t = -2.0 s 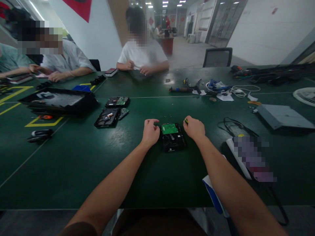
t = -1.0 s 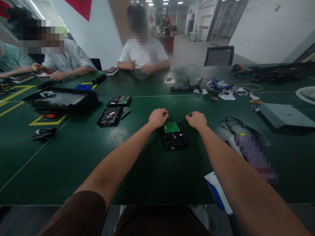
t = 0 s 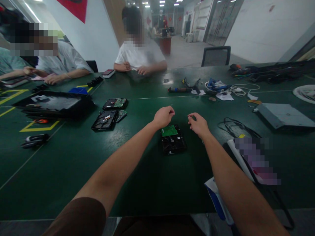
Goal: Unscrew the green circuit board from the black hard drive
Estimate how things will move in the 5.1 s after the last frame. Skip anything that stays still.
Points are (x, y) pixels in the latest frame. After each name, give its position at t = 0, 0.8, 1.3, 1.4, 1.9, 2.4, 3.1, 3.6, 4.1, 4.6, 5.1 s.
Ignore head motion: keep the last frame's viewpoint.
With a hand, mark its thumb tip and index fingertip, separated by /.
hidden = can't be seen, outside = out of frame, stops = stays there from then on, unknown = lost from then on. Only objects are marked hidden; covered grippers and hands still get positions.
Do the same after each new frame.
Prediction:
yellow and black screwdriver: (193, 119) (194, 135) (193, 132) (192, 132) (198, 128) (197, 137) (198, 135) (196, 133) stops
black hard drive with green circuit board: (173, 140) (173, 140) (173, 140) (173, 140) (173, 140) (173, 140) (173, 135) stops
left hand: (173, 113)/(174, 114) (180, 120)/(182, 119) (181, 119)/(181, 119) (180, 119)/(181, 120) (173, 105)/(172, 106) (158, 126)/(154, 121) (164, 129)/(162, 123) (161, 122)/(161, 117) (165, 116)/(167, 116) (171, 116)/(172, 118) (173, 111)/(174, 112)
right hand: (189, 117)/(188, 116) (182, 120)/(182, 121) (180, 119)/(181, 122) (179, 119)/(180, 121) (188, 117)/(189, 119) (183, 128)/(183, 131) (183, 124)/(183, 127) (184, 122)/(185, 123) stops

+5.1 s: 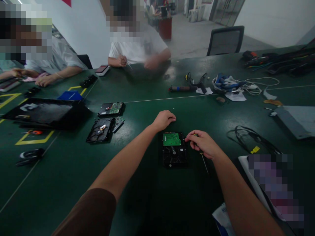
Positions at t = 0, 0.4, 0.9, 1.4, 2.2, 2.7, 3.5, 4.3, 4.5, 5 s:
yellow and black screwdriver: (200, 150) (202, 150) (201, 150) (196, 140) (194, 139) (192, 138) (189, 136) (188, 134) stops
left hand: (175, 118)/(177, 120) (162, 132)/(162, 131) (167, 145)/(165, 133) (164, 128)/(165, 122) (169, 141)/(169, 127) stops
right hand: (186, 136)/(188, 136) (188, 135)/(190, 136) (187, 135)/(188, 135) (184, 129)/(186, 129) (180, 128)/(179, 128) (179, 129)/(177, 130) stops

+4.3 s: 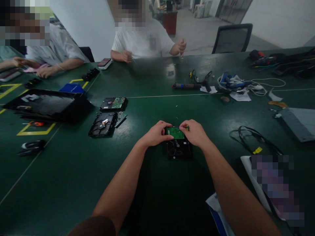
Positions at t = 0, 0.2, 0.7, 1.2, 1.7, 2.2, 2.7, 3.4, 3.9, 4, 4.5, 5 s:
yellow and black screwdriver: (191, 132) (190, 132) (189, 132) (189, 132) (194, 131) (197, 115) (199, 114) (192, 115) (191, 115) (191, 115) (185, 117) (187, 119)
right hand: (182, 127)/(180, 128) (180, 128)/(179, 129) (181, 127)/(180, 129) (181, 127)/(180, 129) (186, 122)/(186, 120) (192, 116)/(194, 106) (196, 116)/(197, 105) (189, 117)/(190, 105) (188, 118)/(188, 106) (188, 118)/(188, 106) (188, 115)/(183, 106) (187, 115)/(182, 113)

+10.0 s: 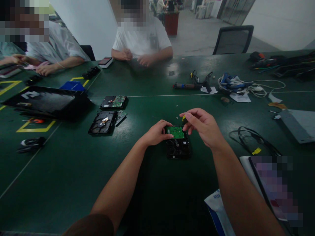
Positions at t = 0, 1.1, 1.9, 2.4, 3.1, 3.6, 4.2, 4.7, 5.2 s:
right hand: (187, 115)/(185, 115) (191, 110)/(182, 112) (188, 112)/(183, 113) (188, 111)/(184, 112) (190, 111)/(185, 112) (189, 112)/(184, 112) (191, 114)/(189, 117) (184, 116)/(178, 117) (188, 114)/(187, 114)

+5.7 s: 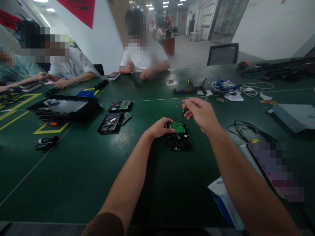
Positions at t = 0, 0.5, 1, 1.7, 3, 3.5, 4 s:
right hand: (185, 102)/(182, 103) (184, 106)/(186, 107) (183, 105)/(181, 108) (183, 104)/(183, 106) (183, 103)/(180, 105) (186, 104)/(187, 107) (184, 105)/(183, 106)

